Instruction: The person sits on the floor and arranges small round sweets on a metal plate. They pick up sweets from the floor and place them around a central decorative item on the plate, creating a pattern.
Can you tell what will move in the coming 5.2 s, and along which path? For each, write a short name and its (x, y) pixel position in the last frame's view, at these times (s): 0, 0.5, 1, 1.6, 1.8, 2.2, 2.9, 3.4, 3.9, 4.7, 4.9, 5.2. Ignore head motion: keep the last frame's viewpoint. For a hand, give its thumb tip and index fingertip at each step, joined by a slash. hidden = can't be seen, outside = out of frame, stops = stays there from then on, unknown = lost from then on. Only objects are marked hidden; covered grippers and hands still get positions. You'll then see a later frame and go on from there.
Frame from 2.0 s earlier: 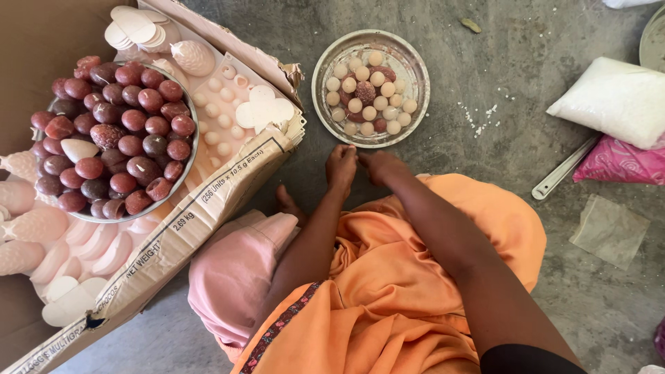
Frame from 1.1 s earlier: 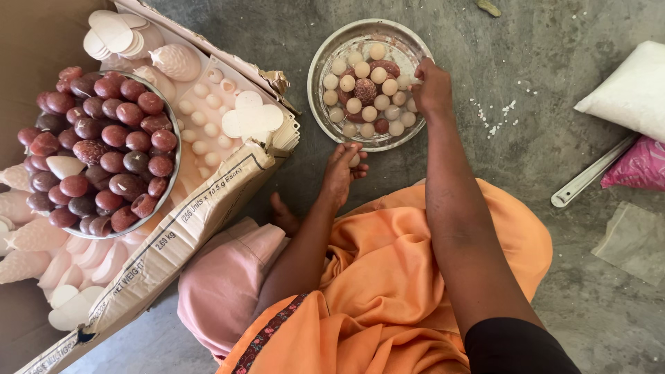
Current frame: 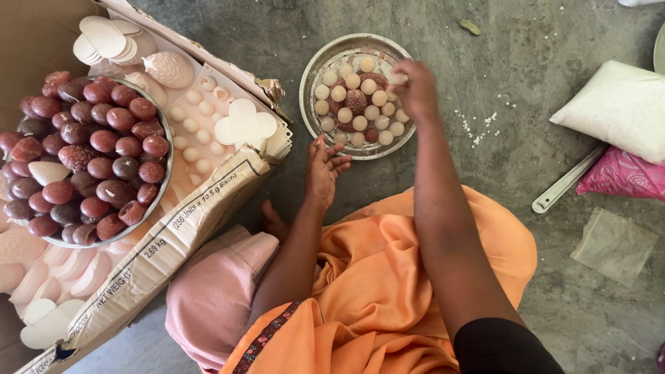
right hand: (390, 84)/(390, 71) (407, 88)/(399, 74) (395, 96)/(404, 92) (411, 91)/(401, 78) (411, 88)/(403, 75) (413, 92)/(407, 83) (424, 90)/(423, 80) (416, 99)/(422, 87) (400, 91)/(396, 77) (400, 92)/(391, 66) (404, 104)/(408, 91) (405, 107)/(404, 91)

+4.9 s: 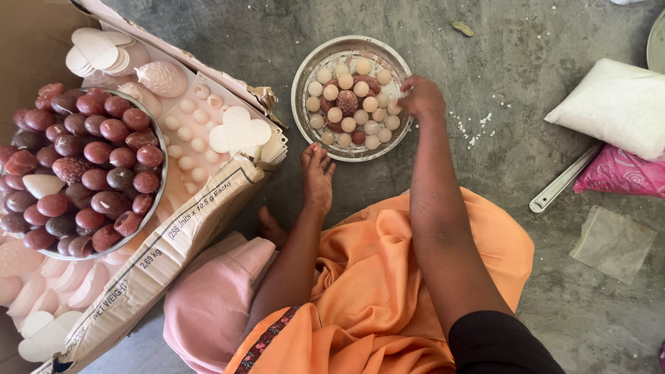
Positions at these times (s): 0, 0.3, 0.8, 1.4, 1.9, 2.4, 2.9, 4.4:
right hand: (400, 107)/(403, 93) (400, 110)/(399, 94) (395, 127)/(404, 123) (391, 136)/(401, 119) (389, 145)/(387, 132) (358, 147)/(356, 139) (360, 156)/(342, 139) (350, 132)/(354, 116)

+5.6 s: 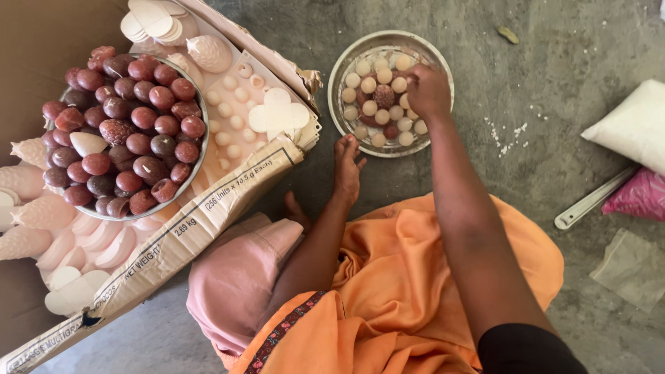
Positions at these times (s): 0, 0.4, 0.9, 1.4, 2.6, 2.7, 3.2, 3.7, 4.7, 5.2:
right hand: (410, 78)/(403, 73) (367, 71)/(374, 69) (360, 68)/(368, 66) (349, 70)/(356, 71) (443, 55)/(429, 80) (433, 61)/(428, 81) (426, 105)/(430, 89) (373, 84)/(368, 69) (351, 105)/(349, 91) (353, 113)/(348, 100)

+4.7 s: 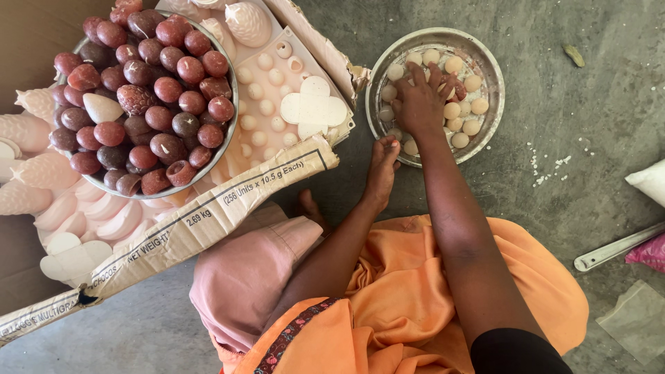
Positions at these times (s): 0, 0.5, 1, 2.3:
right hand: (395, 106)/(395, 90) (395, 115)/(393, 100) (399, 121)/(394, 109) (413, 194)/(416, 170)

